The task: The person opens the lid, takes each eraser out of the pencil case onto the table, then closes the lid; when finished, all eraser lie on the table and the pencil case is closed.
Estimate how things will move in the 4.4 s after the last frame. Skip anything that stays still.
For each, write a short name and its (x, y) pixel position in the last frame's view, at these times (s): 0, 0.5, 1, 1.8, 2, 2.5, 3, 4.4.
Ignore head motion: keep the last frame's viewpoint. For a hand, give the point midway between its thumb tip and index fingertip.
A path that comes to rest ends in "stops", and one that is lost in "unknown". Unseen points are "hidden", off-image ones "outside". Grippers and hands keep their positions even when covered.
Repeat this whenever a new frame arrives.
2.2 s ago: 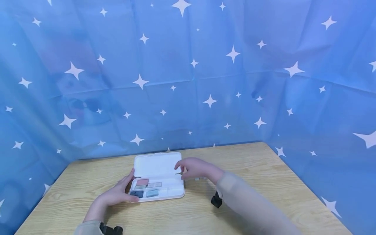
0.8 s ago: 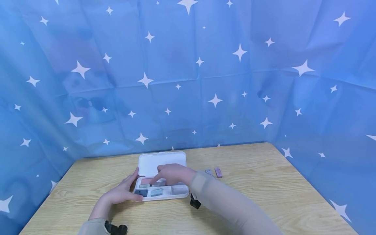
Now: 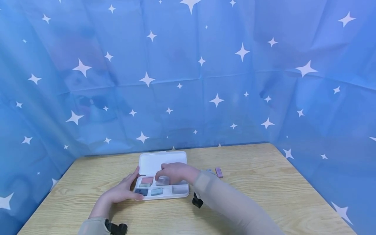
pale lavender-white eraser: (163, 182) (169, 176) (178, 177) (196, 177) (204, 174) (219, 169) (227, 169) (227, 171)
right hand: (166, 183) (173, 177) (183, 179) (201, 179) (210, 175) (224, 170) (232, 171) (232, 172)

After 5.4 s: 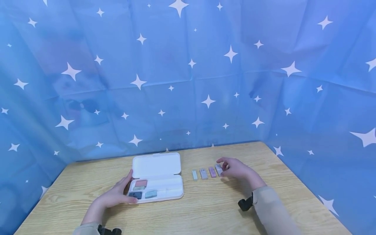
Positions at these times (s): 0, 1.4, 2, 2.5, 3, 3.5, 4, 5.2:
light blue eraser: (151, 194) (151, 194) (151, 194) (151, 194) (151, 193) (153, 188) (156, 184) (184, 182)
right hand: (223, 168) (166, 185) (156, 194) (155, 195) (155, 194) (158, 189) (160, 185) (188, 183)

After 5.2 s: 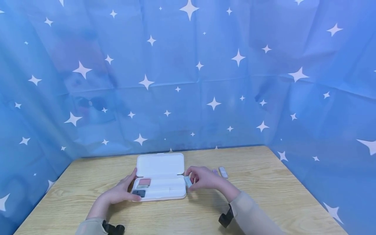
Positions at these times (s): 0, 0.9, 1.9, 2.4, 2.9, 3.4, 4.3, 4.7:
light blue eraser: (188, 182) (201, 186) (201, 189) stops
right hand: (192, 184) (205, 189) (205, 192) (205, 192) (204, 190) (188, 183) (153, 180) (149, 183)

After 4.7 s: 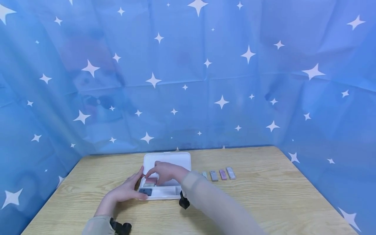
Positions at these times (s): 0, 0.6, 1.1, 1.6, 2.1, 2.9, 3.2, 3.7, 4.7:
wide pink eraser: (151, 180) (151, 180) (151, 180) (155, 180) (164, 175) (180, 174) (187, 176) (201, 180) (218, 189)
right hand: (156, 182) (155, 183) (155, 183) (155, 182) (164, 174) (181, 173) (190, 176) (204, 182) (222, 190)

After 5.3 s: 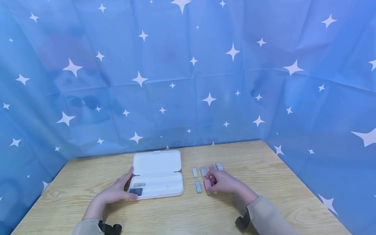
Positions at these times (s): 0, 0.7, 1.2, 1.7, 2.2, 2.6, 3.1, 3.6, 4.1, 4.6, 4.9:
right hand: (212, 186) (212, 187) (212, 186) (200, 179) (167, 174) (149, 177) (145, 182) (144, 184) (144, 185) (145, 183) (148, 179)

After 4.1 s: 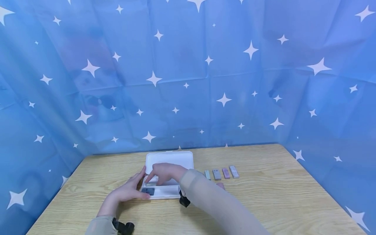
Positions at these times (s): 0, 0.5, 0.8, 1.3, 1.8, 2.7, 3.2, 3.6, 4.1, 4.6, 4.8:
beige-gray eraser: (151, 184) (152, 183) (155, 179) (163, 175) (174, 177) (206, 183) (224, 184) (231, 184) (232, 186) stops
right hand: (156, 185) (157, 183) (160, 179) (168, 176) (178, 178) (210, 184) (228, 184) (236, 186) (237, 187) stops

